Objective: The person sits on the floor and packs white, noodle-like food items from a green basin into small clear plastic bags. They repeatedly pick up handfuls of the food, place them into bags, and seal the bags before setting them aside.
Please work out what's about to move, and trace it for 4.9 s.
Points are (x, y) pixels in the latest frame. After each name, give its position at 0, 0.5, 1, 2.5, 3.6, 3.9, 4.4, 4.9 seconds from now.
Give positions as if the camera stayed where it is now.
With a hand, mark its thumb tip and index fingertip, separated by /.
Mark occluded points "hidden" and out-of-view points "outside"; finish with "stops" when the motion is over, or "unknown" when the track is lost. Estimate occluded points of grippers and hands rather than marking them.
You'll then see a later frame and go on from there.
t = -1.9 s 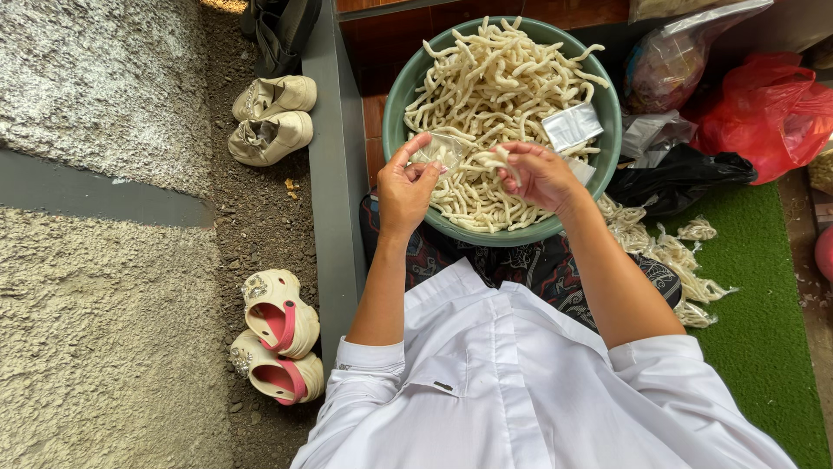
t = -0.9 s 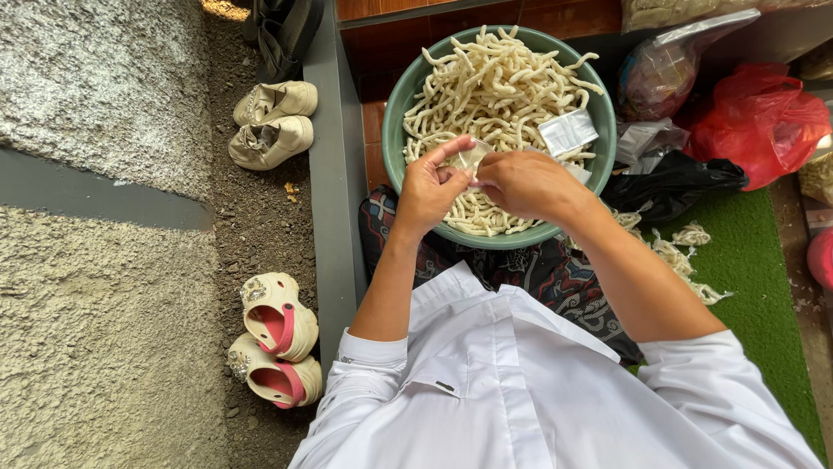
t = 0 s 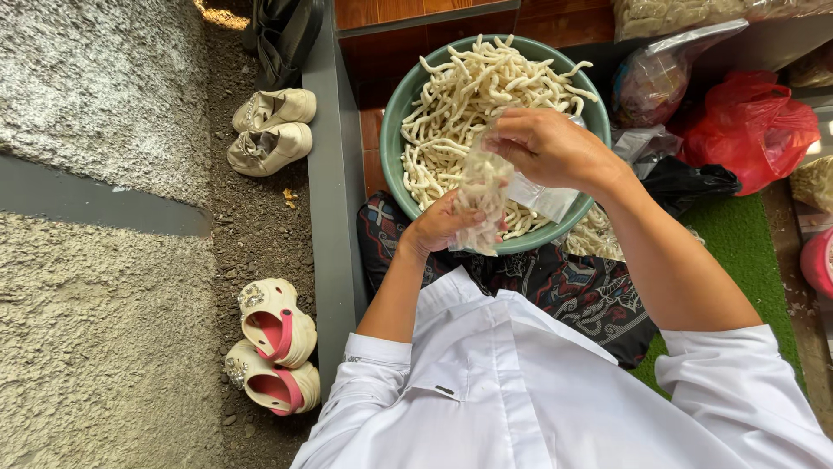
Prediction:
small clear plastic bag: (482, 195) (478, 189) (478, 189) (483, 220) (530, 151) (556, 288) (498, 240) (496, 212)
left hand: (479, 218)/(500, 188) (457, 185)/(493, 177) (477, 186)/(497, 181) (466, 173)/(470, 200) (482, 182)/(484, 173) (513, 259)/(516, 249) (488, 194)/(487, 194) (483, 193)/(484, 187)
right hand: (490, 153)/(485, 146) (492, 153)/(489, 147) (488, 131)/(493, 126) (472, 129)/(450, 159) (496, 201)/(492, 199) (507, 233)/(497, 223) (496, 200)/(498, 196) (490, 206)/(489, 184)

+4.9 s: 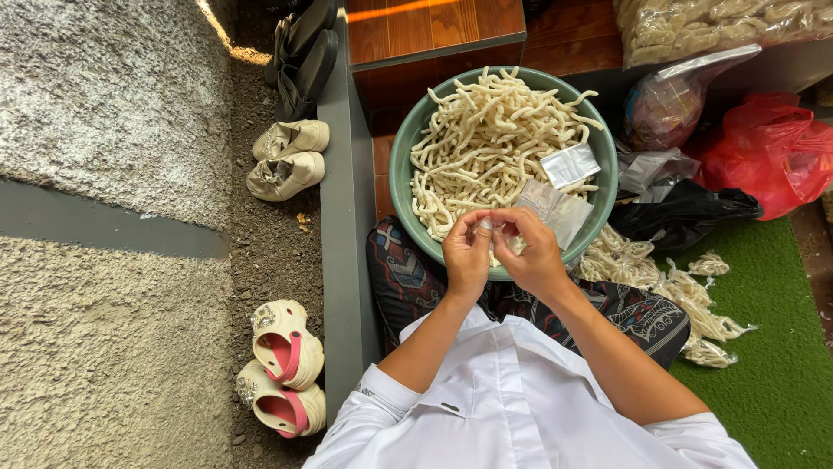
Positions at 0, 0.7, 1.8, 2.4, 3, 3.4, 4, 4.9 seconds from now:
small clear plastic bag: (500, 244) (504, 249) (543, 296) (722, 287) (703, 288) (703, 288) hidden hidden
small clear plastic bag: hidden hidden hidden hidden hidden hidden (510, 222) (485, 217)
bunch of empty clear plastic bags: (554, 211) (554, 211) (554, 211) (554, 211) (578, 211) (578, 202) (556, 211) (542, 183)
left hand: (491, 223)/(492, 217) (508, 247)/(505, 241) (538, 251)/(541, 263) (562, 220)/(575, 201) (555, 207)/(551, 203) (541, 208)/(534, 221) (479, 200)/(489, 196) (462, 213)/(468, 209)
right hand: (496, 236)/(495, 215) (511, 241)/(516, 233) (552, 245)/(552, 240) (745, 293)/(745, 288) (620, 262)/(617, 258) (561, 237)/(567, 219) (548, 220)/(541, 229) (516, 214)/(503, 211)

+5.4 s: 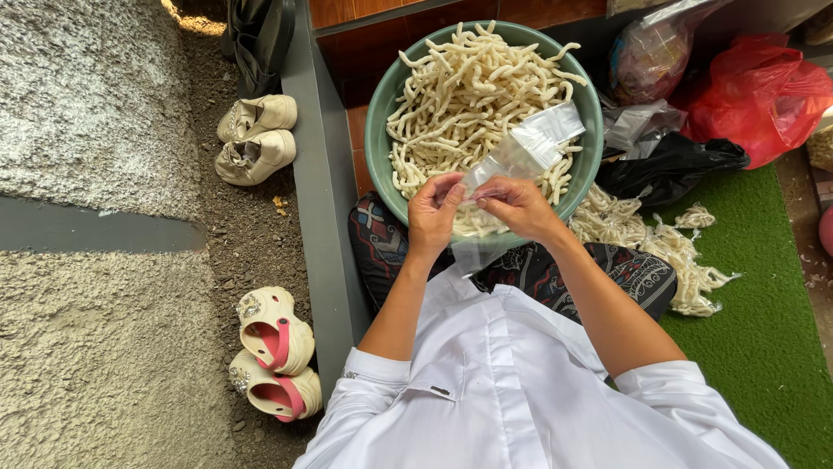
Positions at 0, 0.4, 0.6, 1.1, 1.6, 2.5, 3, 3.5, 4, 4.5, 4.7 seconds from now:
small clear plastic bag: (476, 234) (468, 257) (474, 242) (456, 244) (455, 249) (467, 258) (470, 247) (469, 249) (451, 259) (441, 269) (441, 271)
bunch of empty clear plastic bags: (508, 163) (508, 163) (508, 163) (502, 171) (530, 123) (538, 107) stops
left hand: (461, 188)/(465, 180) (462, 199)/(461, 214) (456, 202)/(460, 209) (436, 209)/(443, 210) (437, 218)/(436, 218) (454, 197)/(457, 213) (461, 209)/(459, 214) (460, 219)/(458, 225) (428, 230)/(435, 246) (433, 243)/(435, 260) (441, 259)/(437, 271)
right hand: (481, 202)/(476, 201) (462, 208)/(475, 215) (467, 196)/(478, 205) (526, 171)/(535, 149) (561, 99)/(563, 101) (460, 208)/(470, 219) (469, 217)/(473, 218) (469, 224)/(469, 229) (456, 241)/(457, 252) (458, 269)/(471, 259) (455, 283)/(460, 274)

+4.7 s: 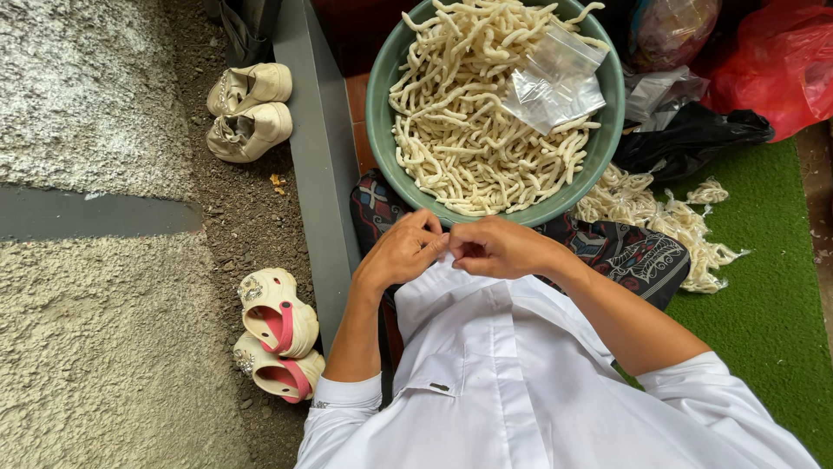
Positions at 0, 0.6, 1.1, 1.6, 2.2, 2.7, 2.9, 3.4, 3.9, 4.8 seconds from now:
small clear plastic bag: (445, 254) (424, 256) (406, 244) (408, 229) (471, 191) (502, 200) (491, 201) (471, 191) (483, 198) (479, 165)
handful of white noodle-like sticks: hidden hidden hidden (451, 193) (502, 96) (480, 138) (490, 135) (494, 157) (496, 166) (484, 153)
left hand: (445, 241)/(440, 253) (384, 250)/(397, 242) (397, 223)/(394, 219) (388, 201)/(388, 193) (454, 176)/(466, 161) (477, 180)/(483, 170) (475, 181)/(482, 161) (473, 172)/(479, 148) (474, 171)/(481, 150) (472, 159)/(470, 127)
right hand: (460, 267)/(464, 257) (419, 178)/(399, 139) (431, 188)/(422, 179) (462, 200)/(438, 189) (473, 126)/(472, 100) (478, 177)/(460, 154) (490, 166)/(472, 141) (501, 167)/(486, 152) (515, 168)/(491, 153) (521, 153)/(501, 143)

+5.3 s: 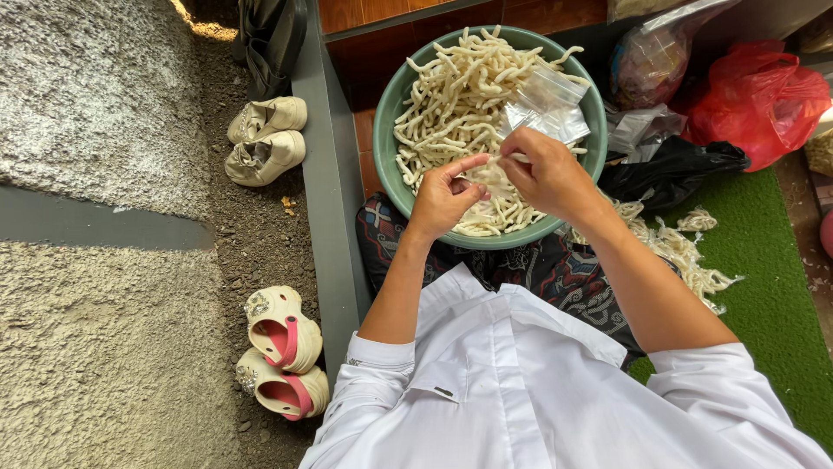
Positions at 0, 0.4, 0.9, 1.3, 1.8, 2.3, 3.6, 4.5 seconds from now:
small clear plastic bag: (484, 189) (478, 185) (474, 180) (463, 170) (445, 163) (441, 164) (465, 174) (473, 168)
handful of white noodle-like sticks: hidden hidden hidden hidden hidden (452, 213) (477, 166) hidden
left hand: (485, 187)/(489, 157) (482, 185)/(485, 153) (478, 186)/(479, 156) (460, 181)/(459, 148) (441, 174)/(435, 141) (439, 177)/(434, 145) (469, 183)/(466, 149) (475, 174)/(476, 139)
right hand: (502, 168)/(500, 153) (494, 180)/(483, 159) (486, 183)/(485, 157) (508, 163)/(490, 156) (449, 224)/(438, 208) (455, 225)/(448, 212) (482, 181)/(476, 156) (495, 180)/(482, 173)

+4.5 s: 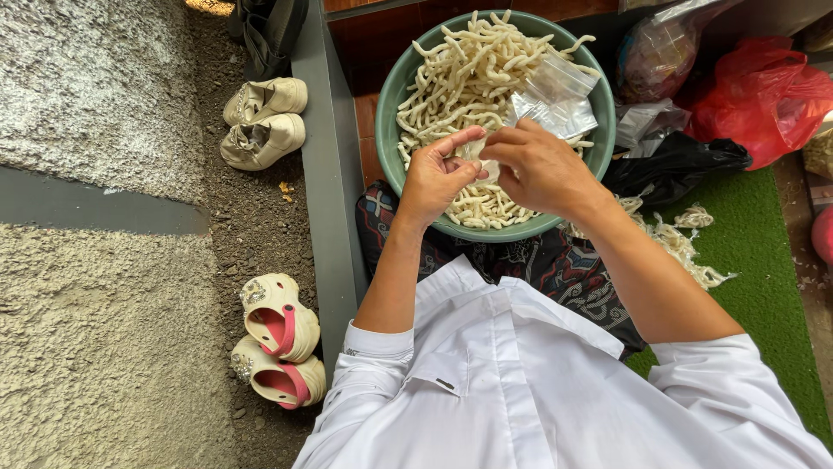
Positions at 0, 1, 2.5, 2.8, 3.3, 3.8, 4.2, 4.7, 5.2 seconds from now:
small clear plastic bag: (476, 159) (493, 175) (455, 184) (460, 159) (484, 222) (493, 230) (493, 210) (530, 146) (527, 244)
left hand: (477, 165)/(479, 129) (469, 189)/(513, 168) (408, 135)/(430, 158) (425, 145)/(453, 139) (488, 180)/(495, 193) (492, 180)/(508, 196) (491, 179)/(504, 182) (491, 181)/(489, 172) (512, 246)/(517, 241)
right hand: (499, 172)/(485, 164) (495, 145)/(494, 138) (479, 194)/(476, 135) (480, 189)/(481, 130) (480, 170)/(462, 160) (485, 145)/(471, 177) (500, 155)/(489, 166) (503, 203)/(500, 201) (512, 228)/(508, 226)

